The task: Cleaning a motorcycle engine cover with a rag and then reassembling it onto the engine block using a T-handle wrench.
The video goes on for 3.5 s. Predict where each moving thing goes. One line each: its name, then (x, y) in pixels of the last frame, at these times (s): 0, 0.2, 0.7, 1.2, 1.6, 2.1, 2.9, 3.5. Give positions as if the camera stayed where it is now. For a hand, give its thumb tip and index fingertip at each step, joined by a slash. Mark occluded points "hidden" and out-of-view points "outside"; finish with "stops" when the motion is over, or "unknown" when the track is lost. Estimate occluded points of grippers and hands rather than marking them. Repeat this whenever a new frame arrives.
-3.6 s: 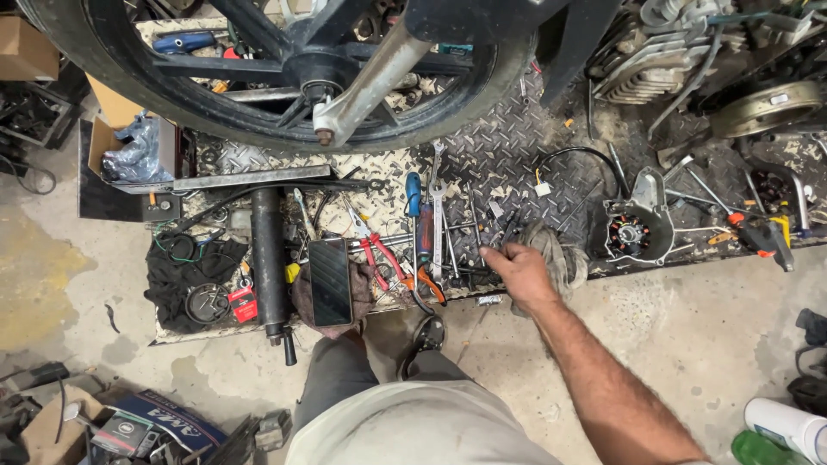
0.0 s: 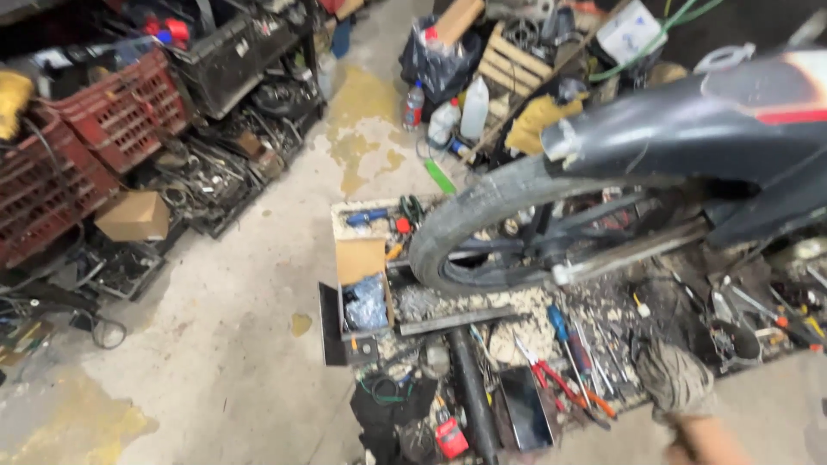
dirty grey rag: (675, 377) (675, 377) (675, 377) (708, 387) (711, 424) (718, 457) (676, 453) (682, 460)

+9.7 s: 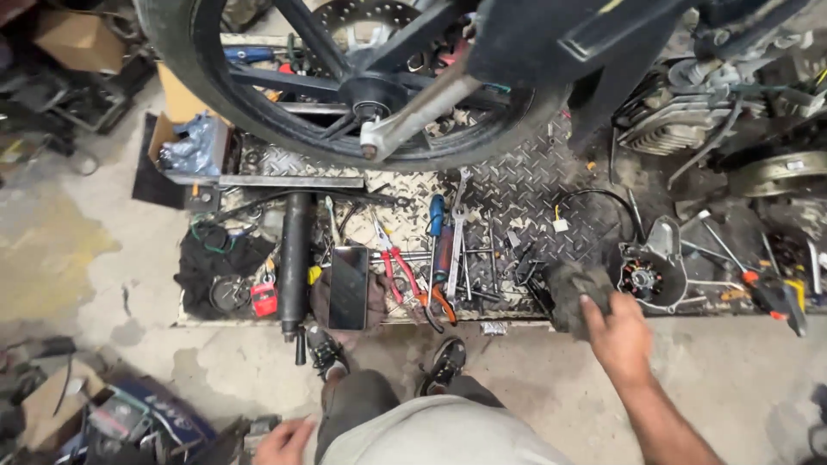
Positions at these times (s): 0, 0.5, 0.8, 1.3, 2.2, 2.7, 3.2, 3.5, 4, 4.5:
dirty grey rag: (579, 296) (520, 336) (564, 361) (546, 302) (557, 303) (557, 303) (557, 303) (547, 301) (544, 334) (583, 343)
left hand: (312, 422)/(309, 425) (545, 357)/(544, 338) (567, 398)/(578, 358) (418, 286)/(423, 280) (403, 242)/(426, 215) (426, 238)/(425, 242) (434, 290)/(452, 287) (494, 360)/(488, 322) (565, 324)/(560, 308) (589, 379)/(572, 361)
right hand: (588, 300)/(603, 306) (548, 375)/(543, 347) (572, 374)/(571, 335) (545, 319)/(568, 284) (567, 346)/(594, 311) (565, 368)/(587, 339) (564, 348)/(583, 319) (556, 313)/(572, 307) (580, 348)/(587, 323) (614, 330)/(593, 318)

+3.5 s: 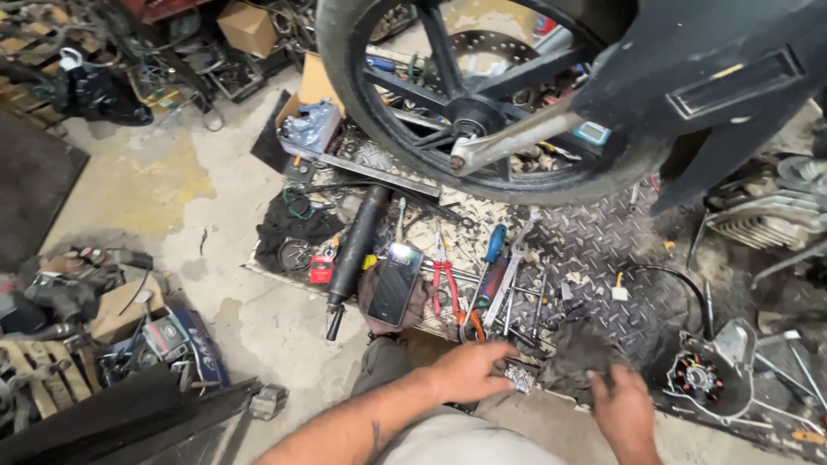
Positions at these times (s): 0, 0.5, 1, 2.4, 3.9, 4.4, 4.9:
dirty grey rag: (584, 360) (573, 378) (612, 404) (575, 356) stops
left hand: (514, 389)/(519, 353) (599, 372)/(597, 358) (609, 439)/(595, 419) (420, 301)/(388, 271) unknown
right hand: (590, 375)/(609, 375) (607, 413)/(622, 391) (650, 400)/(630, 383) (599, 435)/(631, 415) outside outside (787, 456)/(776, 447)

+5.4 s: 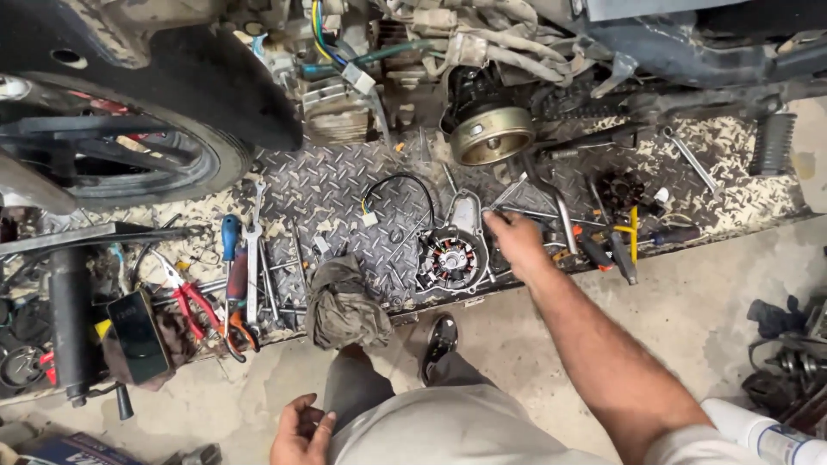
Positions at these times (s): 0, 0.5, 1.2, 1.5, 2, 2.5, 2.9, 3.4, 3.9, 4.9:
silver engine cover with stator coil and cable: (452, 254) (452, 255) (452, 272) (467, 276) (456, 280) (444, 275) (412, 281) (414, 273) (411, 276) (504, 168)
left hand: (331, 414)/(314, 399) (329, 407)/(313, 391) (361, 369)/(342, 341) (371, 365)/(354, 338) (404, 366)/(392, 330) (426, 329)/(416, 295) (410, 315)/(369, 276) (403, 285)/(364, 282) (398, 283)/(392, 281) (494, 187)/(482, 190)
right hand: (487, 218)/(497, 220) (469, 217)/(479, 221) (489, 269)/(495, 271) (496, 278)/(501, 273) (480, 291)/(491, 286) (457, 285)/(465, 287) (457, 303)/(473, 281) (443, 273)/(448, 256) (434, 270)/(425, 260) (546, 179)/(549, 184)

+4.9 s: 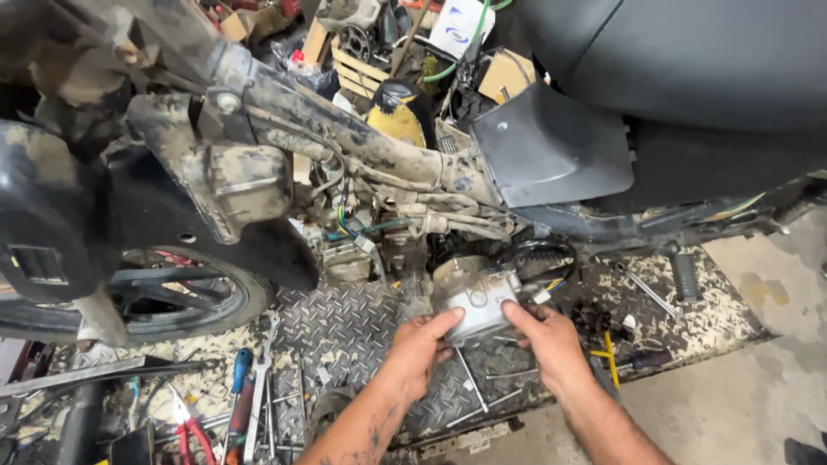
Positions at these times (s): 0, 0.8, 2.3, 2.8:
silver engine cover with stator coil and cable: (474, 300) (468, 285) (467, 272) (466, 269)
left hand: (461, 313)/(456, 316) (455, 295)/(448, 301) (449, 282)/(445, 294) (459, 281)/(449, 297)
right hand: (503, 307)/(510, 311) (494, 294)/(505, 298) (494, 277)/(508, 275) (491, 280)/(506, 290)

